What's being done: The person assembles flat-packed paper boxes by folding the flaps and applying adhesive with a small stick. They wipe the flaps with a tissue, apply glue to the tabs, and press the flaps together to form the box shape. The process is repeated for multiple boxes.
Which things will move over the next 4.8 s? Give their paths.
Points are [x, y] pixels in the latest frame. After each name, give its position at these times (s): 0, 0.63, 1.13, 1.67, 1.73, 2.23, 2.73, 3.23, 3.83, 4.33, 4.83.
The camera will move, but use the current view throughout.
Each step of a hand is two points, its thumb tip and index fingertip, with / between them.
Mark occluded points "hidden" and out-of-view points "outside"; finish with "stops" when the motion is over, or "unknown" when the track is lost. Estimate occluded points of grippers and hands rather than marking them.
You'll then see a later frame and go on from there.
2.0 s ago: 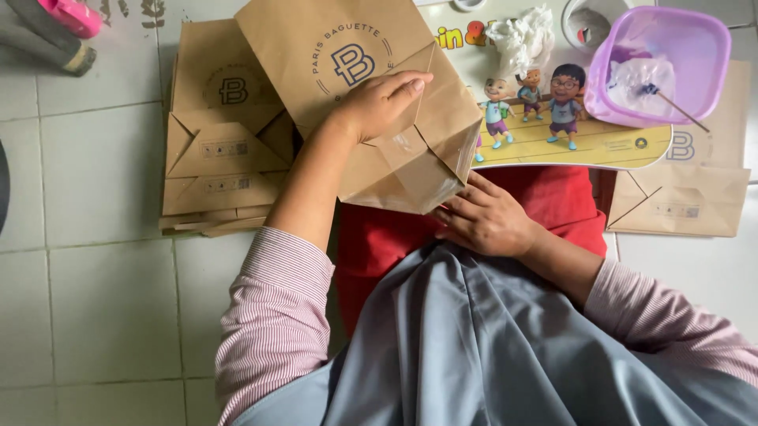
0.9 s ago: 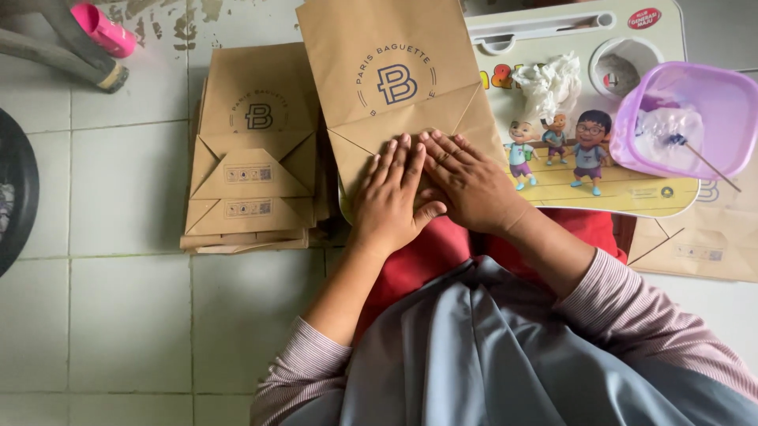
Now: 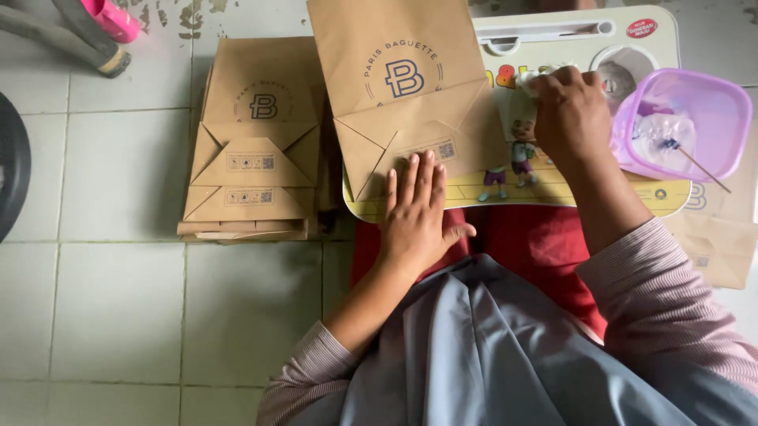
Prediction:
brown Paris Baguette paper bag: [406, 85] [399, 89] [403, 88] [402, 86] [403, 86] [407, 84] [417, 89] [415, 83] [401, 84] [405, 67] outside
crumpled white tissue: [539, 85] [396, 126] [466, 131] [449, 145] [436, 135] [385, 140] [538, 87] [560, 82] stops
left hand: [479, 230]/[440, 165] [470, 250]/[440, 188] [474, 244]/[443, 177] [471, 248]/[445, 184] [467, 249]/[444, 190] [463, 247]/[444, 186] [436, 171]/[425, 142] [431, 169]/[401, 129] [385, 184]/[325, 156] [350, 189]/[308, 163] outside
right hand: [540, 103]/[527, 84] [403, 150]/[397, 145] [474, 156]/[460, 147] [453, 170]/[441, 164] [441, 158]/[431, 151] [400, 158]/[389, 152] [527, 106]/[522, 80] [453, 151]/[452, 122] [511, 166]/[517, 156] [492, 156]/[505, 122] outside

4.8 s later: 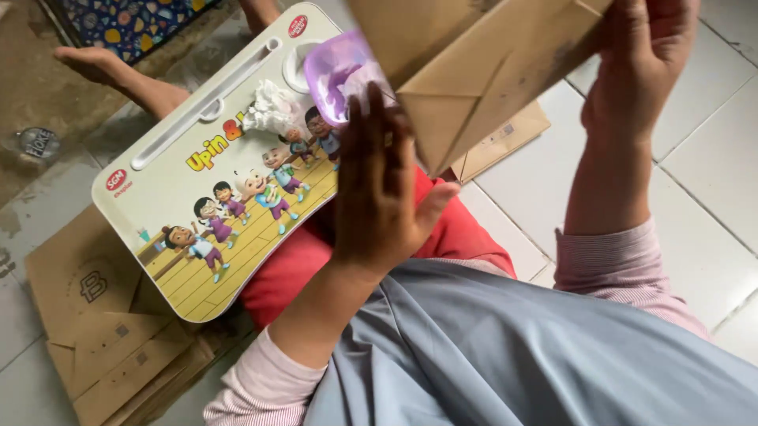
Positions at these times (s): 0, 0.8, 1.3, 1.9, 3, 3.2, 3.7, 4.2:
brown Paris Baguette paper bag: [474, 41] [462, 86] [462, 82] hidden [421, 143] stops
brown Paris Baguette paper bag: [95, 298] [95, 298] [95, 298] [95, 298] outside outside [167, 183] [175, 176]
left hand: [459, 190]/[400, 119] [466, 172]/[451, 139] [460, 169]/[454, 134] [66, 375]/[38, 367] outside outside [168, 281]/[149, 270] [194, 248]/[196, 238]
right hand: outside [457, 117]/[467, 88] [508, 75]/[513, 64] [163, 282]/[146, 269] outside/[20, 420] outside [227, 225]/[203, 209] [260, 264]/[242, 251]

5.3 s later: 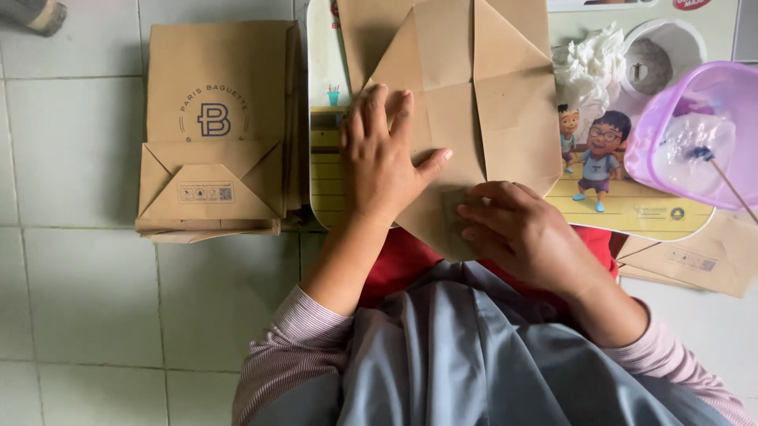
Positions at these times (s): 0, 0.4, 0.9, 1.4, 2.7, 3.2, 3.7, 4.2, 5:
brown Paris Baguette paper bag: [450, 89] [443, 81] [441, 75] [441, 73] [440, 74] [442, 71] [450, 95] [448, 92] [445, 89]
left hand: [449, 153]/[406, 94] [439, 152]/[407, 95] [428, 145]/[412, 99] [430, 145]/[417, 99] [426, 147]/[429, 114] [413, 151]/[421, 111] [406, 148]/[380, 99] [398, 153]/[382, 98] [401, 153]/[389, 98]
right hand: [465, 227]/[463, 210] [451, 189]/[447, 168] [449, 180]/[445, 166] [449, 179]/[443, 166] [472, 180]/[462, 168] [472, 179]/[466, 174] [461, 186]/[463, 177] [446, 189]/[445, 167] [446, 184]/[446, 169]

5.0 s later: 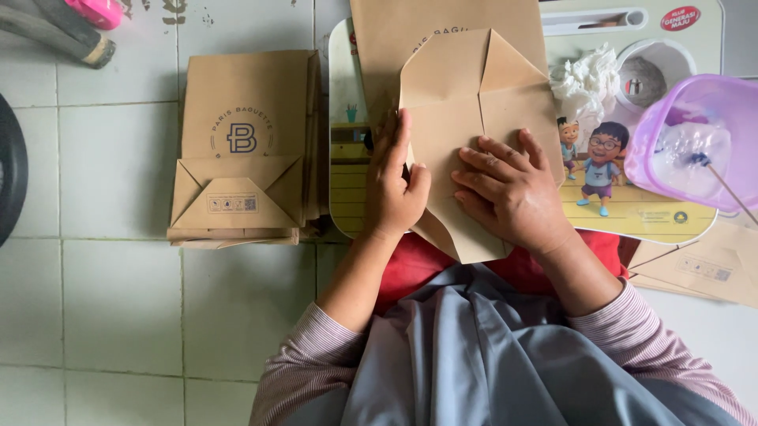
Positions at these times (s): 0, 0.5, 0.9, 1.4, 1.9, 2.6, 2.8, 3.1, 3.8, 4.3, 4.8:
thin glue stick with blue tip: [726, 187] [726, 187] [726, 187] [732, 162] [741, 164] [446, 144] [438, 136] [450, 174] [491, 166] [480, 116] [440, 130]
left hand: [416, 162]/[405, 112] [405, 160]/[402, 109] stops
right hand: [458, 190]/[458, 176] [549, 196]/[554, 184] [715, 225]/outside outside outside [454, 154]/[453, 154] [438, 145]/[440, 149] [458, 161]/[454, 165] [503, 157]/[499, 155] [491, 133]/[485, 131] [432, 148]/[427, 149]

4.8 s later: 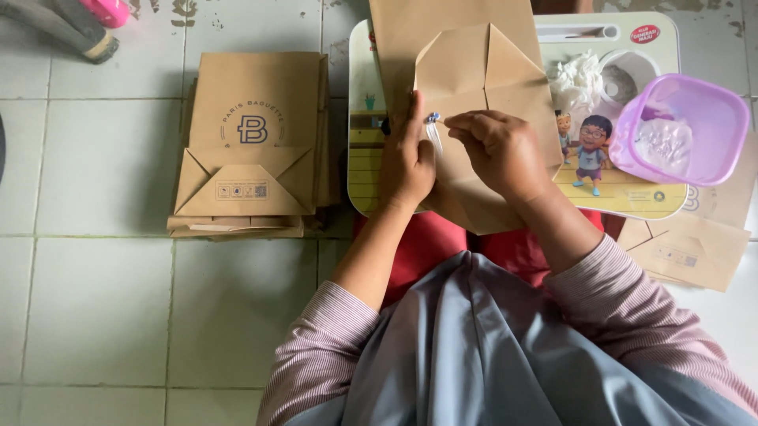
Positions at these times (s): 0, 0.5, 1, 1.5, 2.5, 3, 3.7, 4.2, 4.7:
brown Paris Baguette paper bag: [464, 95] [465, 95] [463, 95] [464, 97] [429, 110] [430, 115] [421, 115] stops
thin glue stick with blue tip: [450, 121] [457, 144] [481, 136] [496, 173] [724, 136] [718, 144] [491, 118] [524, 141] [496, 117]
left hand: [420, 141]/[419, 90] [420, 141]/[419, 89] [421, 141]/[421, 90] [439, 132]/[433, 88] [443, 167]/[434, 140] [443, 174]/[464, 83] [463, 91]/[449, 120] [433, 171]/[460, 82] [434, 167]/[460, 82]
right hand: [454, 126]/[450, 126] [466, 145]/[466, 147] [494, 131]/[490, 131] [502, 172]/[500, 171] outside [735, 148]/[735, 143] [505, 116]/[496, 113] [544, 136]/[521, 132] [526, 122]/[499, 124]

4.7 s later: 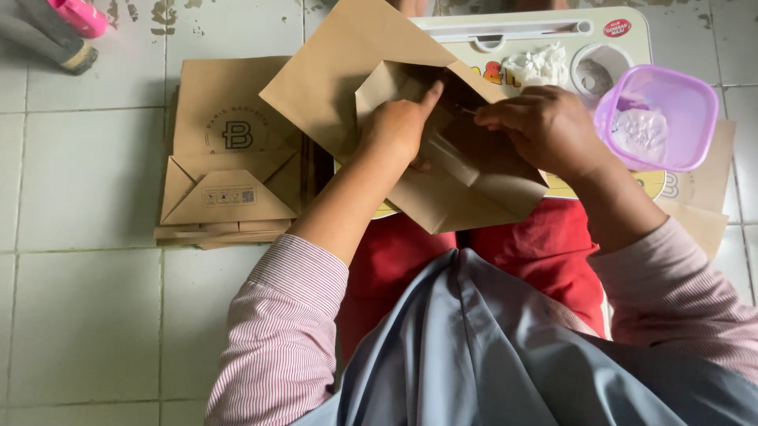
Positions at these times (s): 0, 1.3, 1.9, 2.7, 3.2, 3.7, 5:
brown Paris Baguette paper bag: [403, 112] [403, 114] [407, 112] [430, 96] [430, 99] [427, 97] [420, 84]
thin glue stick with blue tip: [475, 112] [473, 116] [663, 130] [677, 133] [687, 124] [402, 87] [409, 56]
left hand: [419, 165]/[439, 80] [421, 168]/[418, 97] [424, 174]/[441, 117] [405, 122]/[457, 124] [406, 148]/[408, 135] [408, 151]/[405, 134] [403, 151]/[400, 129]
right hand: [505, 116]/[478, 118] [498, 122]/[479, 124] [707, 142]/[717, 139] [698, 134]/[696, 125] [729, 139]/[719, 124] [425, 103]/[415, 102] [436, 71]/[419, 73]

